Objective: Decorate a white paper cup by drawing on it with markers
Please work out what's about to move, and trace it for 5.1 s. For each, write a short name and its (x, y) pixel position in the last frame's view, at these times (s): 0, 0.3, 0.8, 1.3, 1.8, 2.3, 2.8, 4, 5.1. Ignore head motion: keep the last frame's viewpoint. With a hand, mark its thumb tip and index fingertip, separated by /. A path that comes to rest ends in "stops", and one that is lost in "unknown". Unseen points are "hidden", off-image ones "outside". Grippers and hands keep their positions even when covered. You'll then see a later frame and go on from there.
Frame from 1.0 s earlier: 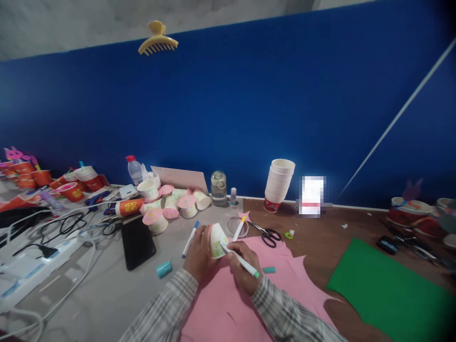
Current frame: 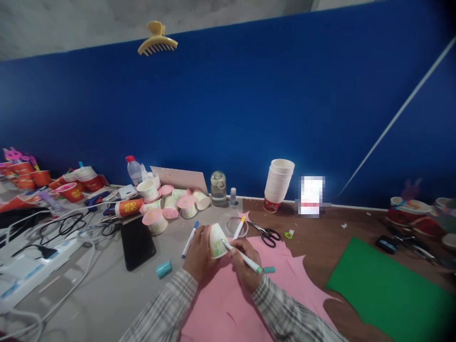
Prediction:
white marker with green end: (243, 257) (242, 258) (242, 260) (246, 256) (243, 259) (242, 261) (243, 259) (245, 250) (239, 248)
right hand: (234, 249)/(230, 247) (232, 250)/(229, 247) (231, 253)/(228, 251) (235, 248)/(234, 242) (232, 251)/(229, 248) (231, 253)/(228, 250) (230, 251)/(228, 245) (237, 244)/(236, 229) (234, 243)/(236, 227)

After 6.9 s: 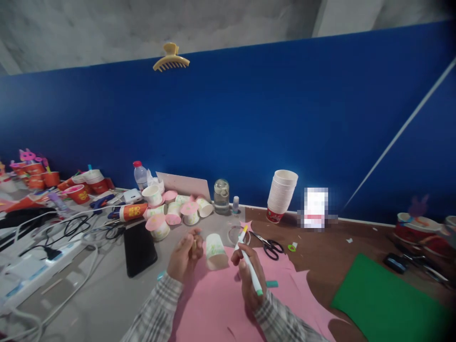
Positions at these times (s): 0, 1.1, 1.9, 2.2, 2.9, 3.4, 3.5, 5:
white marker with green end: (251, 271) (232, 299) (237, 304) (238, 303) (253, 243) stops
white marker with yellow end: (242, 237) (242, 237) (242, 237) (242, 237) (242, 237) (249, 240) (255, 235) (243, 247)
pale yellow-green marker cap: hidden (207, 252) (220, 256) (223, 259) (256, 232) stops
left hand: (195, 237)/(199, 229) (205, 243)/(207, 236) (215, 253)/(218, 249) (219, 259)/(220, 250) (218, 264)/(206, 229) (224, 270)/(212, 232) (221, 262)/(210, 231) (230, 281)/(237, 290)
right hand: (243, 262)/(239, 246) (218, 287)/(215, 283) (221, 282)/(215, 266) (224, 277)/(214, 265) (255, 245)/(248, 232) (239, 245)/(239, 241) (246, 239)/(246, 235) (231, 271)/(224, 280)

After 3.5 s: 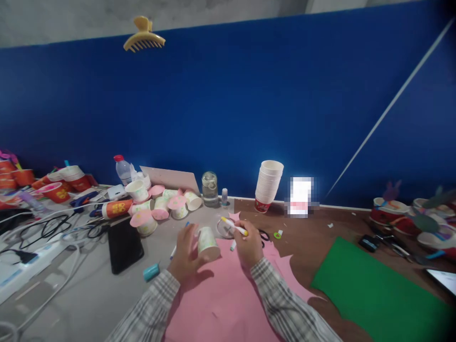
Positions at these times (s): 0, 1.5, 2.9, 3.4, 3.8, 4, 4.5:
white marker with yellow end: (234, 227) (214, 250) (220, 245) (237, 244) (230, 255) (229, 254) (225, 256)
left hand: (207, 255)/(196, 224) (212, 273)/(220, 281) (209, 267)/(197, 244) (207, 255)/(196, 240) (209, 255)/(197, 242) stops
right hand: (232, 230)/(232, 227) (212, 264)/(205, 273) (215, 242)/(215, 234) (229, 232)/(223, 223) (216, 246)/(213, 243) (214, 247)/(211, 243) (212, 249)/(210, 244)

